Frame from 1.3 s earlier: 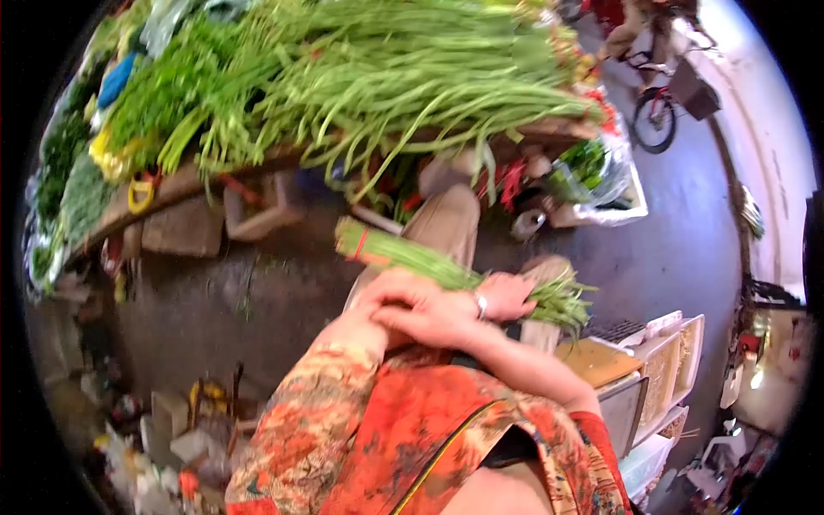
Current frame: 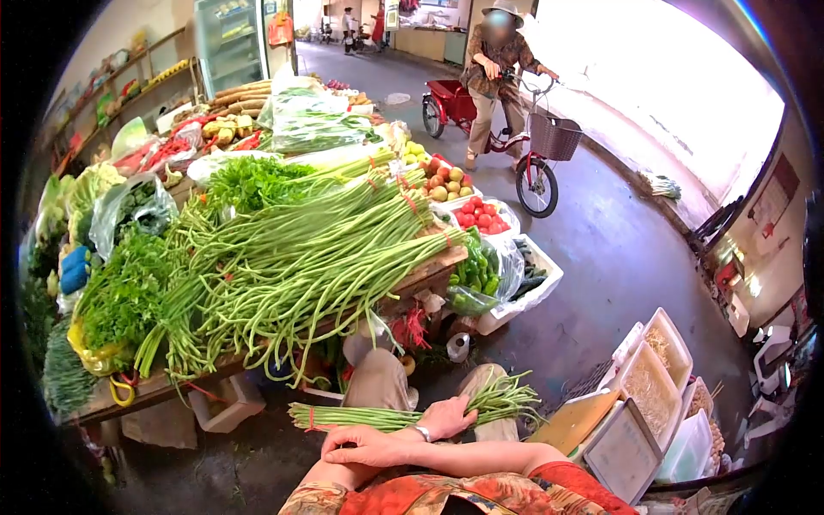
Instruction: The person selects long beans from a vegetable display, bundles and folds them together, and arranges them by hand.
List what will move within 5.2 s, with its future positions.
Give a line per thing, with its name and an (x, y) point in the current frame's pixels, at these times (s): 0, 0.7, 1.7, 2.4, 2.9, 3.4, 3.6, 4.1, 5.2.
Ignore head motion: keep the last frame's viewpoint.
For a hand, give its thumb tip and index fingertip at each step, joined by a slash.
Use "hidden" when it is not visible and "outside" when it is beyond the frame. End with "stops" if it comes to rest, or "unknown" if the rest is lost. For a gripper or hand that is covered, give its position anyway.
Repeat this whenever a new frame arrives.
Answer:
bundle of long green beans tied with a red band: (407, 417) (429, 420) (444, 413) (434, 421) (410, 426) (379, 417) (394, 391) (496, 378) (361, 241)
left hand: (477, 413)/(463, 407) (476, 413)/(463, 407) (473, 411)/(464, 405) (358, 442)/(354, 396) (330, 430)/(335, 411) (351, 407)/(359, 392) (356, 403)/(369, 368) (488, 431)/(468, 336) (299, 277)/(316, 228)
right hand: (330, 460)/(327, 460) (325, 459)/(322, 458) (377, 403)/(379, 402) (417, 411)/(422, 413) (418, 412)/(429, 417) (365, 436)/(357, 389) (379, 410)/(374, 387) (497, 350)/(500, 319) (503, 195)/(476, 191)

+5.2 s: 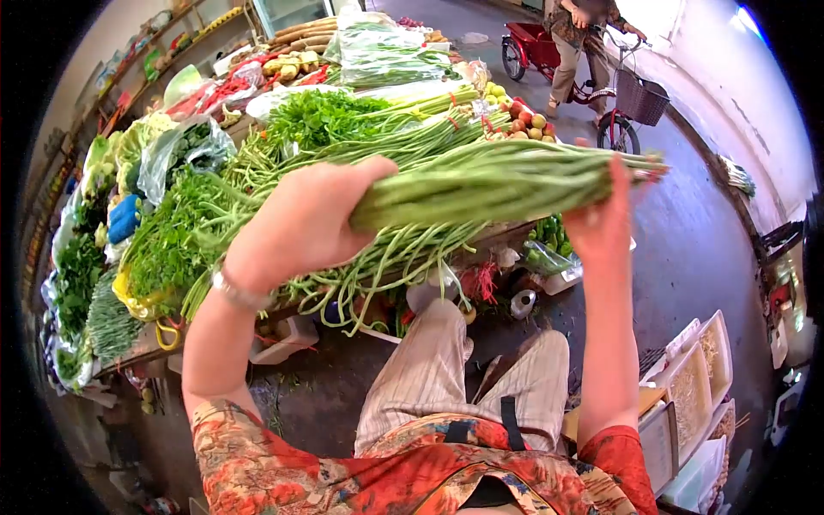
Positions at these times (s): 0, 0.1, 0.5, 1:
bundle of long green beans tied with a red band: (444, 192) (431, 168) (419, 189) (400, 207)
left hand: (366, 230)/(391, 173) (366, 199)/(376, 158) (357, 224)/(369, 187) (288, 231)/(307, 192)
right hand: (611, 161)/(578, 149) (550, 179)/(522, 186) (508, 202)/(509, 191) (479, 177)/(482, 156)

